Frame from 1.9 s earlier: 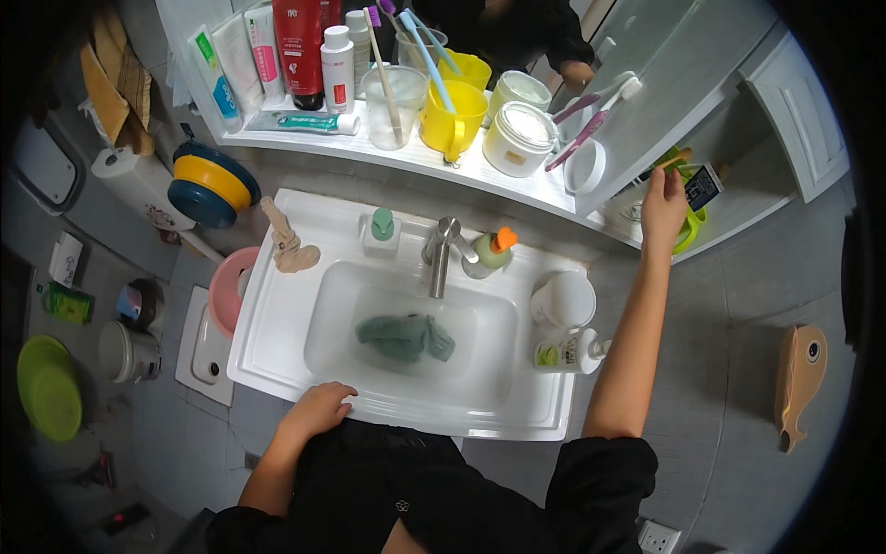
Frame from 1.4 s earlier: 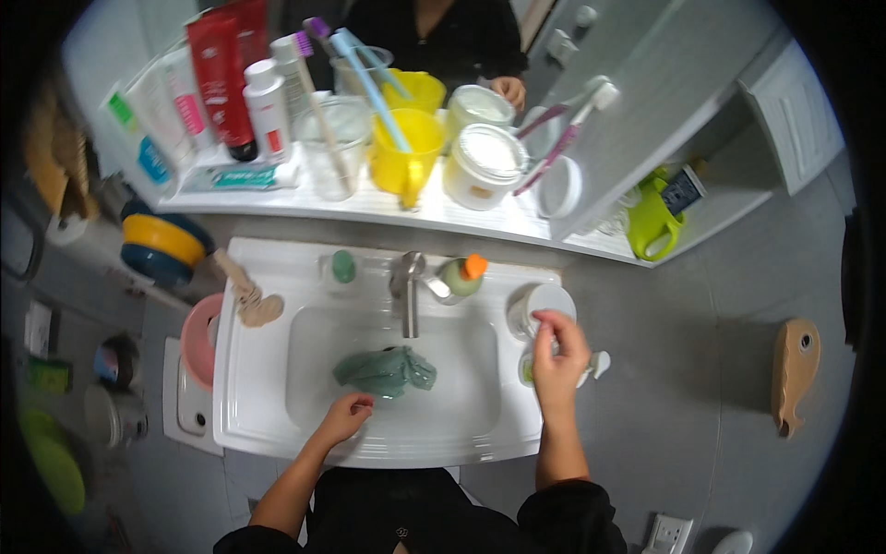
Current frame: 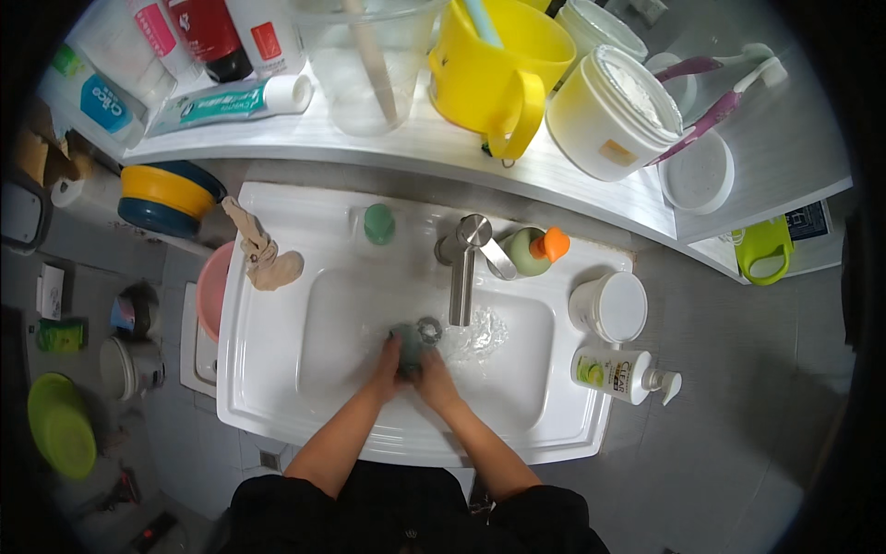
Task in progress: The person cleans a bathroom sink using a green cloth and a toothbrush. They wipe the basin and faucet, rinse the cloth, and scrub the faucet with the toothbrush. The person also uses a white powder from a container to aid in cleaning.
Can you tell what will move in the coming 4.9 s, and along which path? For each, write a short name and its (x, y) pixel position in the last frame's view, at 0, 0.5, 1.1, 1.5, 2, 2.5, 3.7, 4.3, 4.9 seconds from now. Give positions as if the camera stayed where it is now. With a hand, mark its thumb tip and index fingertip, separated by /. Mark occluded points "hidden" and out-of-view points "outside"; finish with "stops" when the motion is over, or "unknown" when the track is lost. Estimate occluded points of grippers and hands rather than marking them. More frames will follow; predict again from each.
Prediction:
green cleaning cloth: (408, 350) (419, 352) (425, 358) (430, 359) (424, 381) (411, 379) (379, 368) (386, 368) (389, 354)
left hand: (401, 335)/(406, 341) (415, 351)/(420, 349) (412, 374)/(407, 340) (427, 362)/(426, 332) (415, 349)/(430, 341) (399, 341)/(403, 338) (376, 375)/(365, 353) (387, 371)/(376, 357) (384, 357)/(381, 341)
right hand: (409, 373)/(413, 356) (417, 362)/(426, 350) (441, 363)/(438, 349) (448, 376)/(443, 350) (433, 389)/(401, 385) (434, 354)/(430, 353) (461, 352)/(455, 353) (419, 375)/(419, 355) (458, 355)/(454, 353)

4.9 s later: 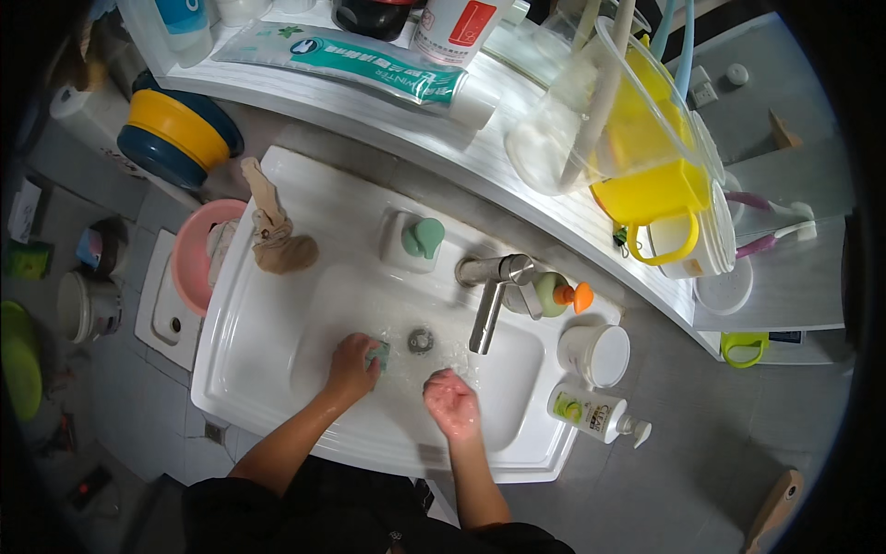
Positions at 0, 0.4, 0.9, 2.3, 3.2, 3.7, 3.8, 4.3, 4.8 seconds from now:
green cleaning cloth: (377, 356) (378, 343) (378, 343) (378, 343) (378, 343) (408, 372) (420, 374) (404, 359) (415, 362)
left hand: (376, 361)/(376, 345) (492, 287)/(499, 253) (525, 266)/(524, 259) (518, 237)/(520, 246) (491, 303)/(489, 283) (385, 381)/(390, 362) (387, 385)/(392, 366) (398, 373)/(407, 365) (411, 353)/(413, 345)
right hand: (455, 374)/(454, 372) (536, 307)/(517, 291) (463, 368)/(458, 369) (521, 303)/(508, 283) (422, 366)/(427, 355) (439, 365)/(431, 369) (461, 360)/(455, 368) (412, 383)/(419, 359) (427, 376)/(425, 362)

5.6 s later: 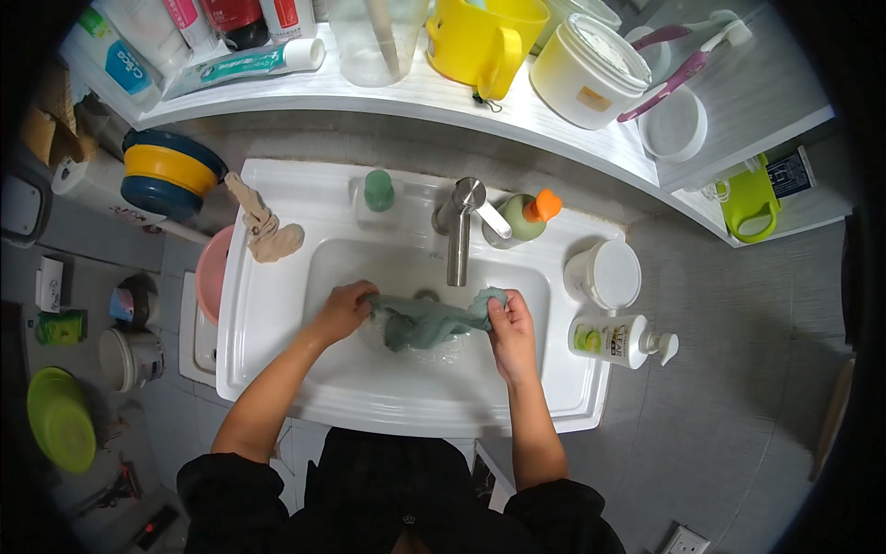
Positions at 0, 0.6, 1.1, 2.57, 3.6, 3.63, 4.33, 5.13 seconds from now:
green cleaning cloth: (431, 320) (462, 320) (433, 317) (429, 356) (418, 339) (420, 338) (385, 351) (367, 354)
left hand: (368, 307)/(375, 296) (401, 337)/(399, 316) (404, 313)/(405, 312) (431, 301)/(445, 303) (419, 324)/(437, 314) (419, 319)/(436, 313) (399, 314)/(433, 308) (362, 308)/(403, 297)
right hand: (483, 302)/(482, 297) (531, 293)/(523, 288) (443, 328)/(445, 298) (431, 367)/(427, 361) (422, 355)/(423, 349) (420, 356)/(422, 349) (611, 80)/(600, 44) (621, 53)/(612, 47)

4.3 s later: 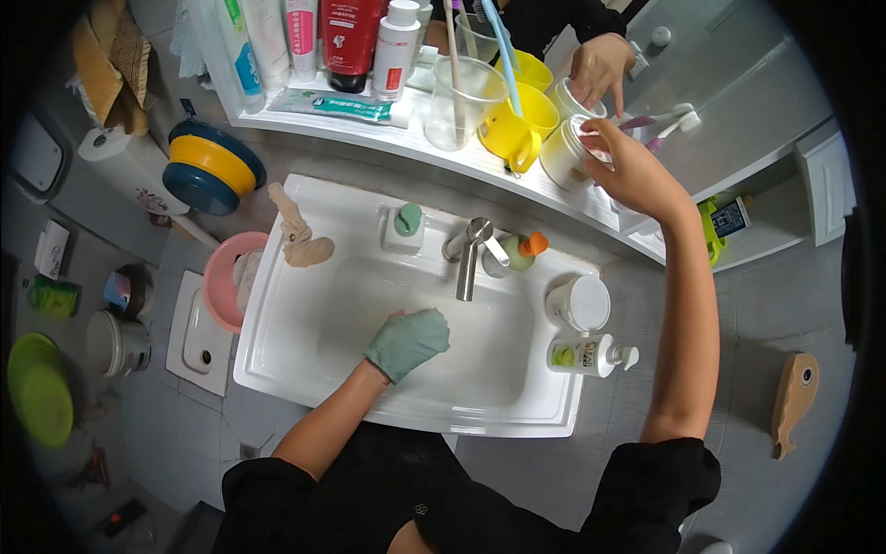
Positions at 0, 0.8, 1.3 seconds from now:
left hand: (414, 321)/(440, 319) (381, 314)/(419, 307) (380, 311)/(419, 304)
right hand: (590, 162)/(588, 135) (601, 142)/(596, 135) (585, 179)/(580, 140)

